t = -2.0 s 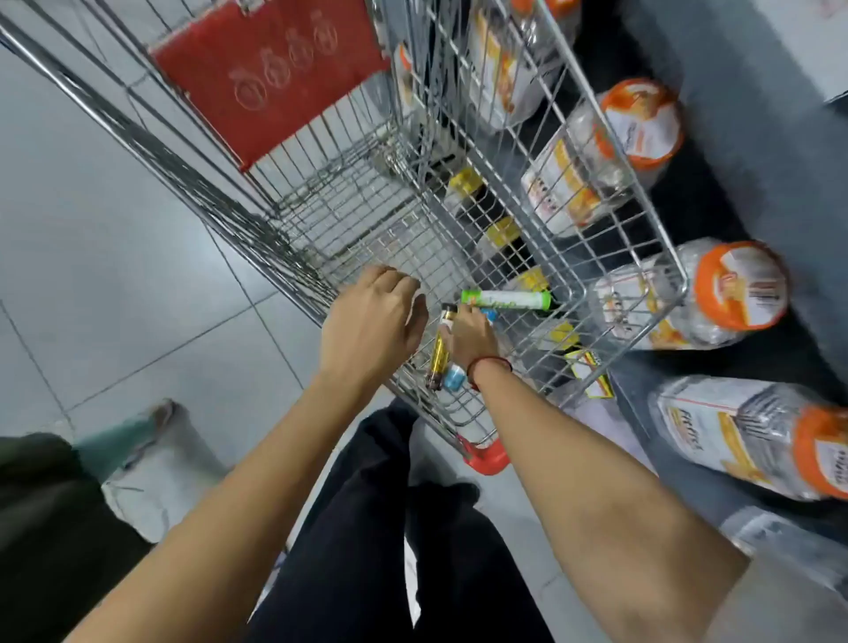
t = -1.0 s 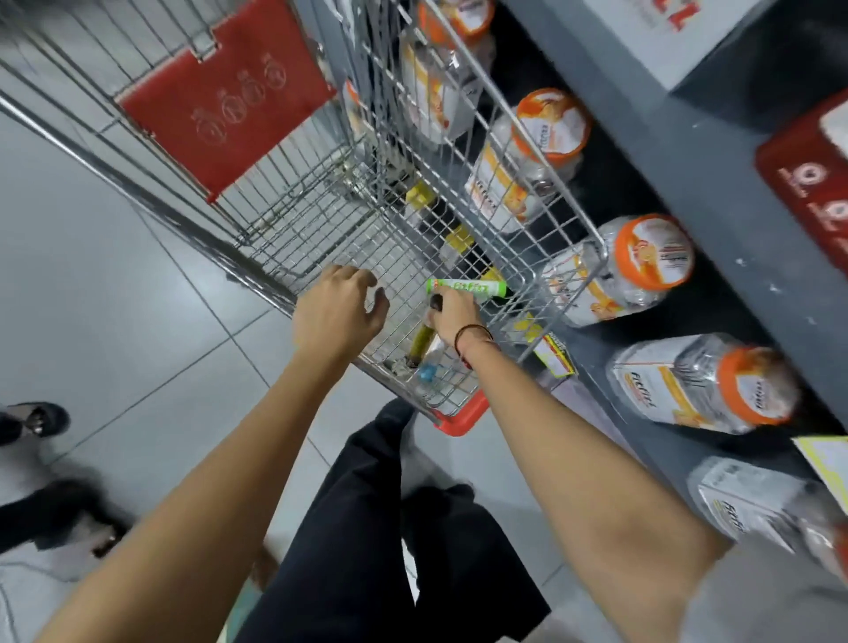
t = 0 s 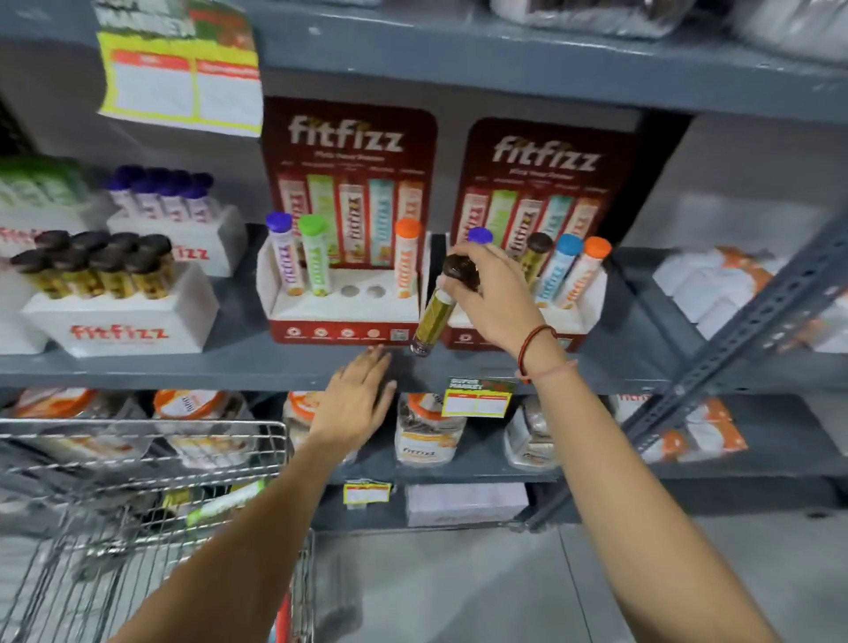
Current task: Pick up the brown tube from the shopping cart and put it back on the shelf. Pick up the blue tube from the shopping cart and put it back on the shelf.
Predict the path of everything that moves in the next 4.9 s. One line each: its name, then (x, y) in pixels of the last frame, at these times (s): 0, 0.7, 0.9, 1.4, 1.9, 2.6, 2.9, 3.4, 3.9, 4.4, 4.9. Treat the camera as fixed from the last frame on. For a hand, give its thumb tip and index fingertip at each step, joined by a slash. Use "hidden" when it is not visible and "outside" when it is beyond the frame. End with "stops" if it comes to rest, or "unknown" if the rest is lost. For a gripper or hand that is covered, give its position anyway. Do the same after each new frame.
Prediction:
brown fitfizz tube: (439, 308) (468, 304) (460, 300) (425, 285) (353, 243) (345, 247) (350, 251) stops
left hand: (393, 379)/(383, 363) (408, 390)/(393, 370) (408, 390)/(394, 368) (376, 388)/(364, 368) (349, 382)/(334, 366) (346, 384)/(335, 365) (345, 389)/(336, 367) (335, 380)/(323, 365) (168, 472)/(157, 455) (136, 642)/(133, 636) outside
right hand: (441, 277)/(446, 255) (478, 291)/(468, 265) (462, 280)/(464, 270) (415, 241)/(428, 233) (340, 199)/(359, 203) (322, 210)/(342, 205) (333, 218)/(352, 217) (336, 235)/(355, 220) (232, 382)/(237, 377) (218, 574)/(224, 564) (238, 571)/(253, 550)

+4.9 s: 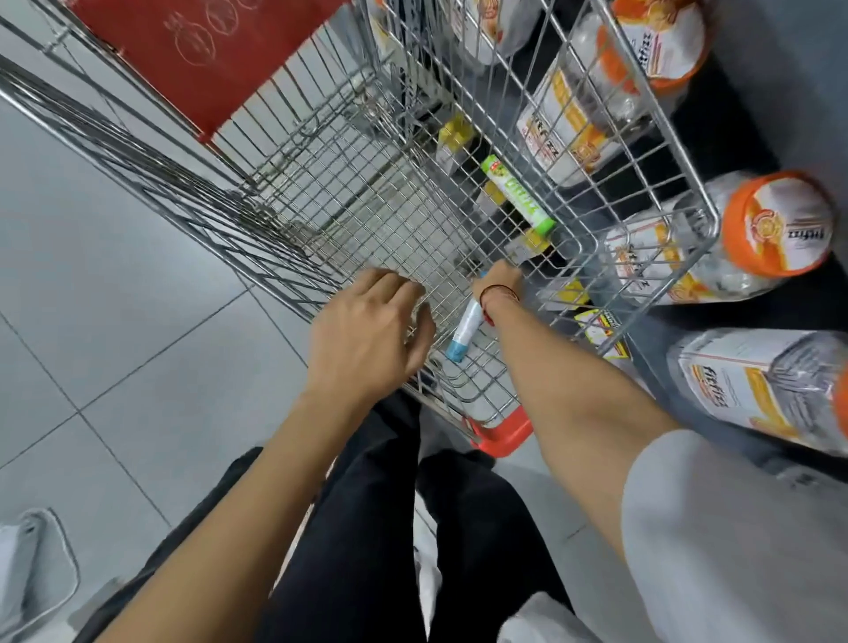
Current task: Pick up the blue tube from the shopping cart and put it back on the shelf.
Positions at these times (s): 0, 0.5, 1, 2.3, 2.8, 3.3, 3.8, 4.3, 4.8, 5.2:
blue fitfizz tube: (468, 325) (496, 289) outside hidden hidden hidden hidden hidden outside outside
left hand: (420, 305)/(411, 303) (428, 313)/(413, 315) (641, 275)/(657, 233) outside outside outside outside outside outside outside
right hand: (473, 281)/(494, 275) (510, 252)/(522, 230) outside unknown

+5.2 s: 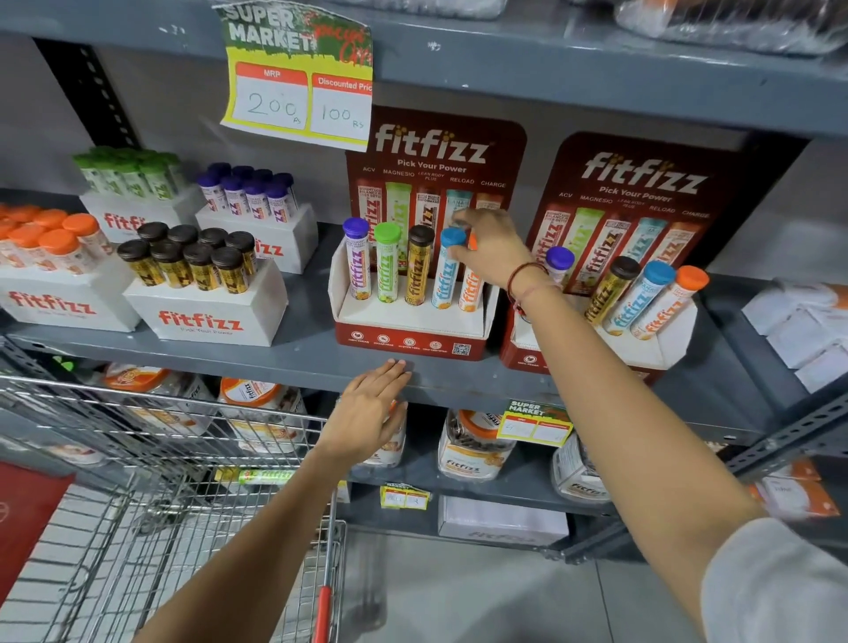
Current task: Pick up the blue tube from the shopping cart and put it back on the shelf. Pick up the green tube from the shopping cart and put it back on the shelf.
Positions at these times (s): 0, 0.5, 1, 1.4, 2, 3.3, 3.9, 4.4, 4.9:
green fitfizz tube: (265, 476) (265, 476) (265, 476) (265, 476) (269, 476) (222, 531) (286, 455) (452, 354) (562, 337)
left hand: (405, 402)/(404, 378) (267, 430)/(267, 413) (156, 578)/(156, 567) (192, 595)/(185, 592) (212, 589)/(190, 594) (209, 592)/(190, 601) (237, 530)/(232, 517) (397, 397)/(395, 370) (433, 412)/(430, 386)
right hand: (453, 248)/(455, 221) (359, 328)/(356, 321) (244, 489)/(247, 488) (288, 505)/(299, 500) (288, 476)/(307, 485) (243, 530)/(248, 515) (302, 440)/(290, 441) (460, 338)/(449, 315) (577, 313)/(551, 291)

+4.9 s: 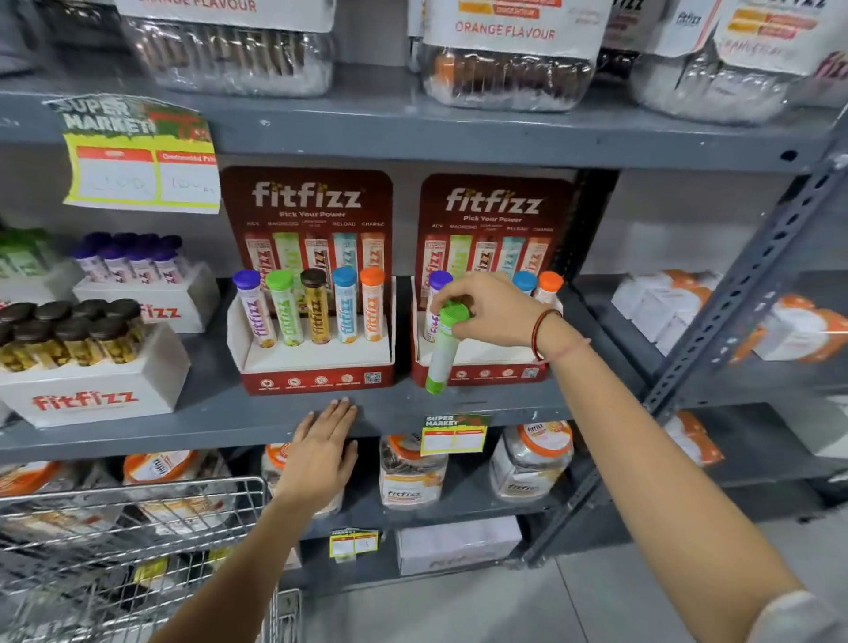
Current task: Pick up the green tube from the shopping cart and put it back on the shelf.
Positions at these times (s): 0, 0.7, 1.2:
green fitfizz tube: (445, 349) (470, 319) (467, 299)
left hand: (352, 443)/(348, 419) (395, 443)/(390, 414) (397, 445)/(391, 413)
right hand: (452, 325)/(429, 310) (463, 287)/(461, 273) (467, 270)/(468, 250)

